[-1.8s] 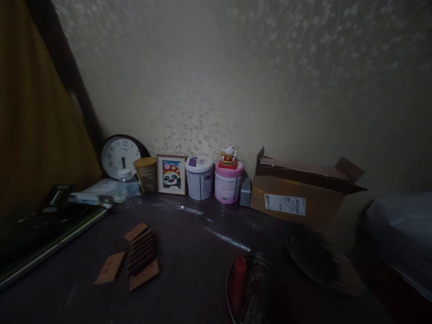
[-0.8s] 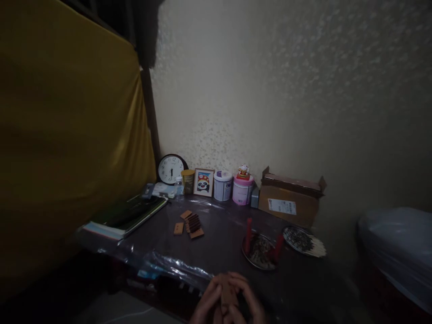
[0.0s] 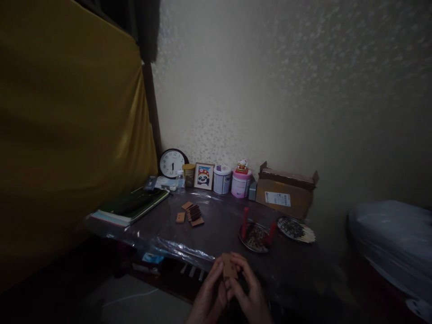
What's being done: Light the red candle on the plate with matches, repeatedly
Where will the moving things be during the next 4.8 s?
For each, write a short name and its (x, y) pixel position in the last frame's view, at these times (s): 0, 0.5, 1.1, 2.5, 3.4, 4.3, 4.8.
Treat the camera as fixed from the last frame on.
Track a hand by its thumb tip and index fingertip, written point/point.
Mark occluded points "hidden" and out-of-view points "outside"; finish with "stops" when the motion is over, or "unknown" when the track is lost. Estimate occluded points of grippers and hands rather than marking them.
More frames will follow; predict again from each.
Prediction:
brown cardboard matchbook: (229, 267) (230, 266) (231, 267) (238, 288) (236, 293) (236, 296) (237, 298)
left hand: (223, 264)/(229, 258) (224, 264)/(228, 257) (225, 266)/(229, 258) (232, 279)/(243, 275) (234, 282)/(243, 279) (235, 286)/(241, 281) (236, 288)/(242, 283)
right hand: (232, 278)/(231, 259) (233, 277)/(232, 258) (234, 276)/(233, 259) (245, 270)/(244, 276) (247, 275)/(245, 281) (245, 291)/(243, 300) (246, 292)/(245, 303)

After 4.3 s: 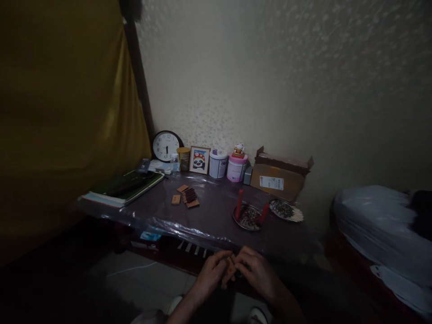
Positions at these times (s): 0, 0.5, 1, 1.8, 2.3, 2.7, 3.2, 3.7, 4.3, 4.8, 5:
brown cardboard matchbook: (229, 266) (230, 267) (232, 267) (228, 258) (227, 256) (228, 257) (228, 257) (228, 260) (228, 261) (233, 257) (235, 258)
wooden matchstick: hidden hidden hidden (245, 239) (237, 243) (237, 244) (236, 245) (235, 246) (237, 244) (243, 242) (244, 242)
left hand: (228, 258)/(234, 254) (229, 259)/(235, 256) (231, 261)/(240, 261) (225, 253)/(225, 238) (224, 252)/(224, 237) (225, 253)/(225, 238) (225, 255)/(225, 240) (226, 254)/(226, 247) (227, 254)/(226, 249) (233, 261)/(231, 243) (236, 269)/(234, 245)
right hand: (237, 262)/(235, 269) (238, 263)/(237, 272) (240, 266)/(238, 272) (240, 244)/(242, 248) (235, 248)/(238, 253) (236, 248)/(238, 253) (236, 249)/(238, 253) (235, 249)/(238, 253) (234, 248)/(237, 253) (239, 245)/(241, 251) (241, 245)/(242, 250)

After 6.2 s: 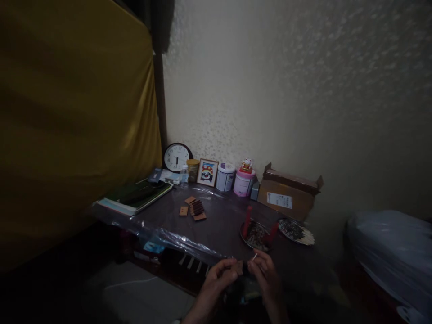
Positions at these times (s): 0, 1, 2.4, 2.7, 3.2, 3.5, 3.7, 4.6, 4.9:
brown cardboard matchbook: (238, 269) (234, 264) (231, 282) (230, 282) (230, 275) (234, 274) (233, 272) (235, 273) (234, 276)
wooden matchstick: (254, 257) (250, 264) hidden (237, 279) (240, 270) (243, 269) (255, 269) stops
left hand: (235, 272)/(236, 263) (230, 265)/(232, 259) (223, 288)/(227, 278) (224, 287)/(228, 278) (226, 282)/(228, 273) (228, 281)/(230, 272) (228, 278)/(231, 269) stops
right hand: (251, 261)/(253, 253) (255, 260)/(254, 264) unknown

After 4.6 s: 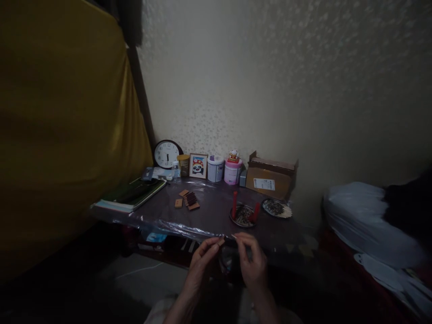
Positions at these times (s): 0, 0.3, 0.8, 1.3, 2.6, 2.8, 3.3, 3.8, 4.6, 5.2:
brown cardboard matchbook: (221, 242) (220, 244) (220, 241) (222, 239) (218, 241) (218, 240) (209, 240) (209, 237) (211, 234) (213, 218)
wooden matchstick: (234, 236) (238, 237) (235, 233) (228, 237) (242, 235) (239, 232) (244, 225) (244, 219) (243, 215) (244, 207)
left hand: (218, 245)/(220, 239) (217, 245)/(219, 239) (216, 245)/(218, 240) (218, 243)/(220, 238) (216, 245)/(217, 238) (216, 247)/(217, 238) (206, 245)/(206, 239) (205, 241)/(205, 236) (207, 239)/(208, 233) (210, 221)/(210, 218)
right hand: (240, 243)/(235, 242) (241, 237)/(237, 238) (241, 236)/(240, 239) (235, 244)/(232, 242) (244, 236)/(240, 236) (246, 236)/(243, 235) (251, 228)/(248, 230) (251, 221)/(248, 223) (248, 218)/(245, 218) (249, 209)/(248, 210)

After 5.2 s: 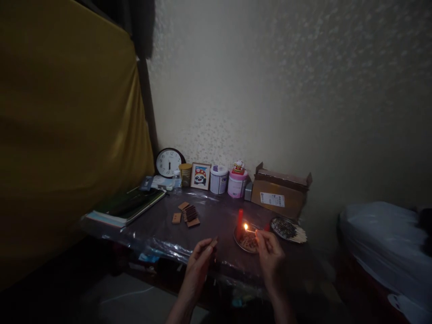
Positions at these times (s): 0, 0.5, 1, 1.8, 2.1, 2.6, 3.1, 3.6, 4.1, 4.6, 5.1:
brown cardboard matchbook: (214, 243) (218, 230) (215, 231) (213, 231) (212, 231) (212, 230) (211, 231) stops
wooden matchstick: (251, 230) (252, 221) (253, 213) (250, 211) (248, 211) (249, 212) (248, 211) (247, 210) stops
left hand: (211, 247)/(211, 242) (215, 234)/(216, 229) (211, 235)/(212, 231) (209, 234)/(210, 231) (209, 234)/(210, 230) stops
right hand: (258, 234)/(256, 235) (260, 222)/(259, 223) (260, 213)/(260, 214) (256, 214)/(257, 215) (254, 215)/(256, 216) (255, 217)/(257, 216) (252, 216)/(254, 217) (252, 214)/(253, 216) (252, 212)/(253, 214) stops

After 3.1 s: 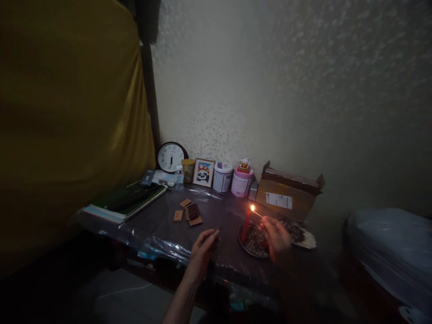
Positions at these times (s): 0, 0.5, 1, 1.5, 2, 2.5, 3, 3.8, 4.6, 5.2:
right hand: (263, 219)/(264, 220) (262, 217)/(263, 218) (262, 215)/(263, 216) (263, 210)/(262, 212) (262, 212)/(260, 214) stops

